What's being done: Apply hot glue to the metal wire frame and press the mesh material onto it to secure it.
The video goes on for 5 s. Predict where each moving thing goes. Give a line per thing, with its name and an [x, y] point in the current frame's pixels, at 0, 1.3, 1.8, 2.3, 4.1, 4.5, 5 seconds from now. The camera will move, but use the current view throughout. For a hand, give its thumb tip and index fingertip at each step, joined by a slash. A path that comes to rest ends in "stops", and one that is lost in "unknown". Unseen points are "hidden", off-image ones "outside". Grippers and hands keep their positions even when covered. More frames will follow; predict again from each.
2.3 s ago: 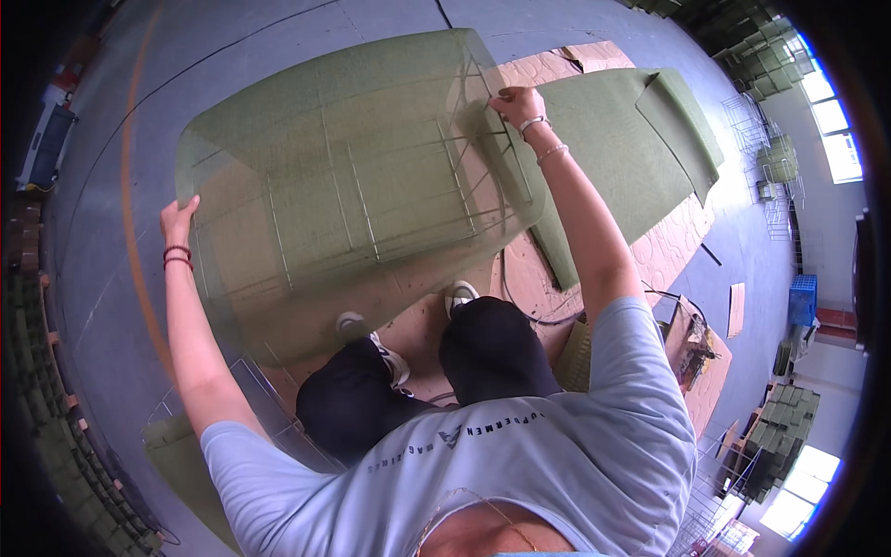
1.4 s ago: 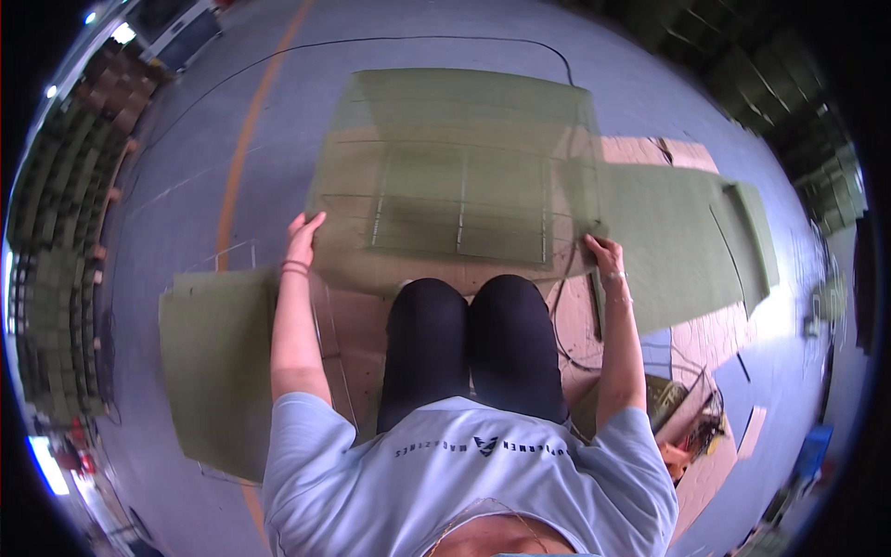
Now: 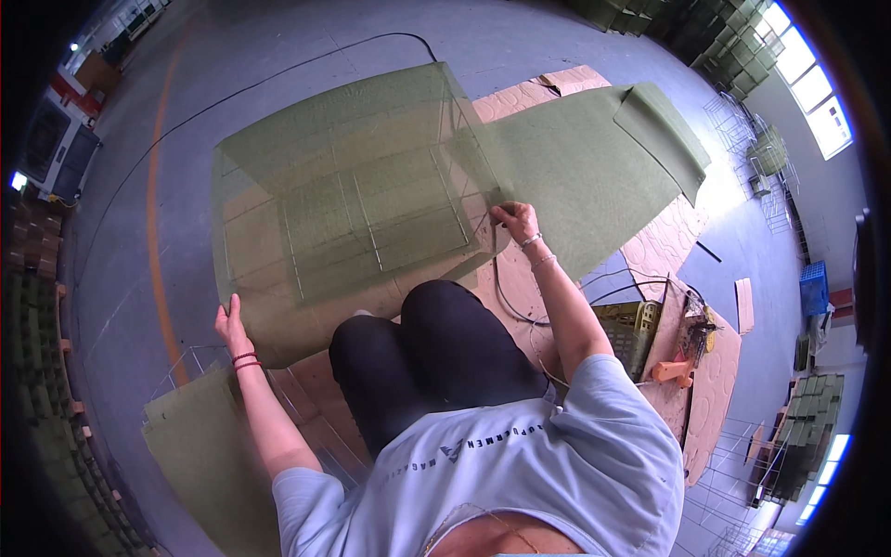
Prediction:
left hand: [234, 296]/[232, 294] [242, 288]/[244, 303] [246, 292]/[246, 317] [255, 294]/[251, 315] [230, 295]/[224, 291] [237, 327]/[236, 323] [233, 336]/[236, 337]
right hand: [493, 210]/[494, 213] [489, 211]/[494, 218] [489, 217]/[495, 222] [489, 226]/[495, 227] [509, 180]/[510, 176] [521, 206]/[519, 209] [514, 207]/[512, 210]

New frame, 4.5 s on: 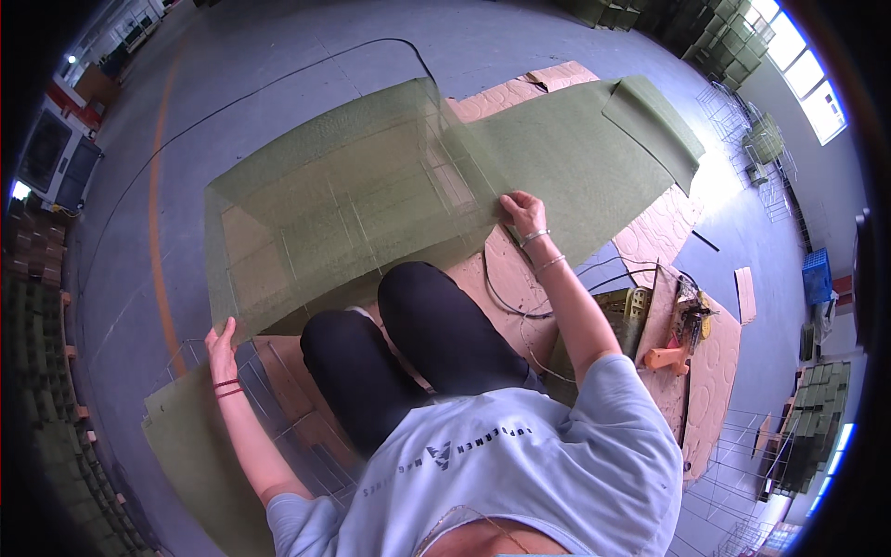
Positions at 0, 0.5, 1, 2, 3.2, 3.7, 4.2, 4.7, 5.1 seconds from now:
translucent green mesh sheet: [355, 209] [347, 210] [322, 219] [346, 210] [333, 211] [318, 224] [317, 231] [332, 217] [356, 212]
left hand: [233, 317]/[232, 314] [229, 326]/[231, 327] [249, 325]/[245, 335] [237, 338]/[239, 338] [237, 337]/[238, 338] [251, 327]/[252, 333] [254, 328]/[261, 329] [249, 336]/[255, 337] [245, 339]/[248, 337]
right hand: [503, 197]/[502, 200] [497, 198]/[496, 202] [515, 194]/[515, 202] [499, 200]/[499, 202] [497, 206]/[497, 206] [516, 199]/[517, 201] [525, 191]/[526, 194] [508, 203]/[505, 201] [506, 211]/[505, 214]

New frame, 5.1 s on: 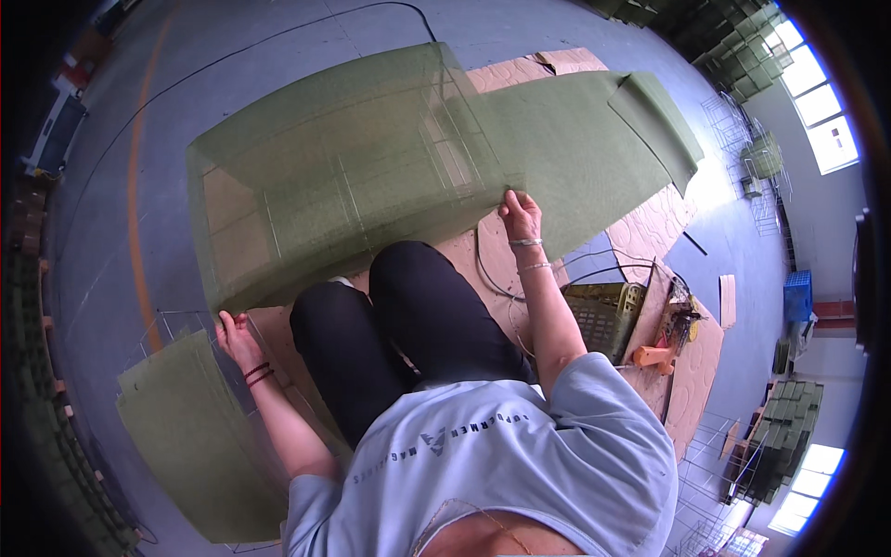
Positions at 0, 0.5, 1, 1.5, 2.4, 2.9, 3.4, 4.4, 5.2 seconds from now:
translucent green mesh sheet: [351, 178] [347, 176] [349, 172] [346, 153] [326, 168] [343, 161] stops
left hand: [222, 313]/[226, 310] [221, 314]/[225, 313] [221, 313]/[223, 314] [221, 282]/[222, 283] [230, 281]/[231, 287] [228, 283]/[228, 285] [229, 285]/[229, 285] [231, 287]/[235, 281] [235, 272]/[235, 272]
right hand: [510, 191]/[508, 194] [506, 190]/[505, 195] [510, 189]/[508, 196] [500, 153]/[499, 159] [500, 154]/[501, 161] [502, 156]/[517, 125] [499, 159]/[512, 167] [500, 159]/[499, 162] [497, 156]/[495, 160]

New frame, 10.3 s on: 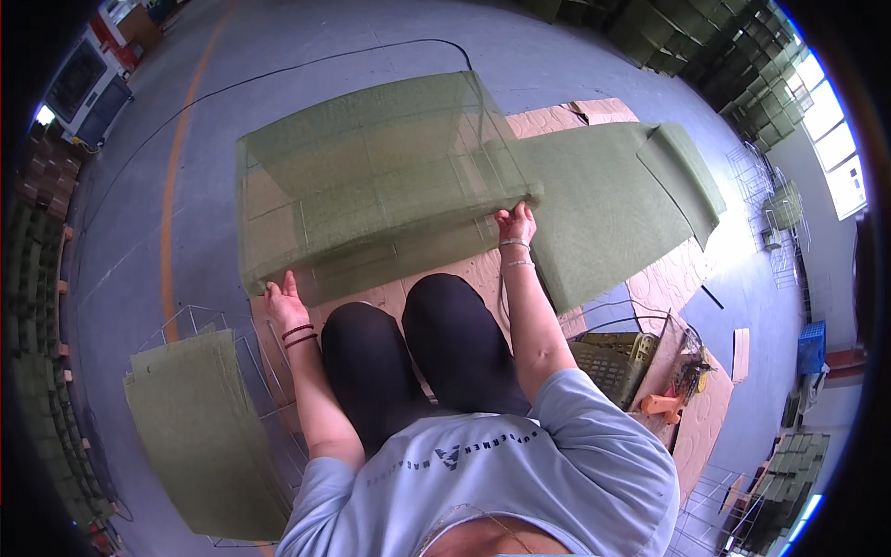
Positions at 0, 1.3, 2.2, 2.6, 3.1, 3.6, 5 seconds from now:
left hand: [269, 279]/[270, 278] [395, 244]/[407, 216] [391, 245]/[393, 242] [392, 245]/[394, 239] [392, 261]/[399, 253] [393, 245]/[397, 239] [394, 246]/[392, 247]
right hand: [522, 199]/[518, 204] [519, 202]/[515, 203] [528, 202]/[525, 209] [532, 204]/[530, 211] [532, 216]/[527, 222] [527, 201]/[523, 208] [525, 202]/[521, 208]

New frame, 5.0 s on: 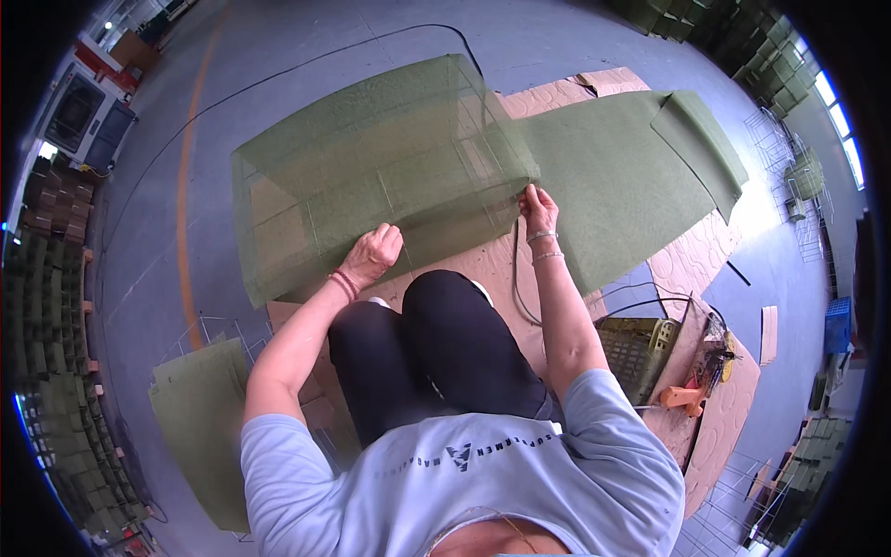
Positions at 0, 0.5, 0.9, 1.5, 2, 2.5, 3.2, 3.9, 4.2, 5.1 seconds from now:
translucent green mesh sheet: [383, 178] [385, 176] [378, 175] [384, 175] [387, 176] [387, 174] [387, 178] [382, 177] [397, 177] [338, 177]
orange hot glue gun: [682, 398] [682, 398] [682, 398] [682, 398] [682, 398] [682, 398] [682, 398] [682, 398] [683, 391] [686, 373]
left hand: [392, 244]/[389, 245] [392, 245]/[391, 245] [391, 251]/[392, 247] [412, 230]/[399, 185] stops
right hand: [529, 184]/[525, 191] [422, 235]/[418, 238] [397, 231]/[403, 245] [420, 233]/[418, 240] [433, 223]/[432, 238] [427, 220]/[427, 235] [470, 207]/[466, 220] [521, 191]/[515, 196] [557, 216]/[552, 219] [684, 381]/[685, 382]

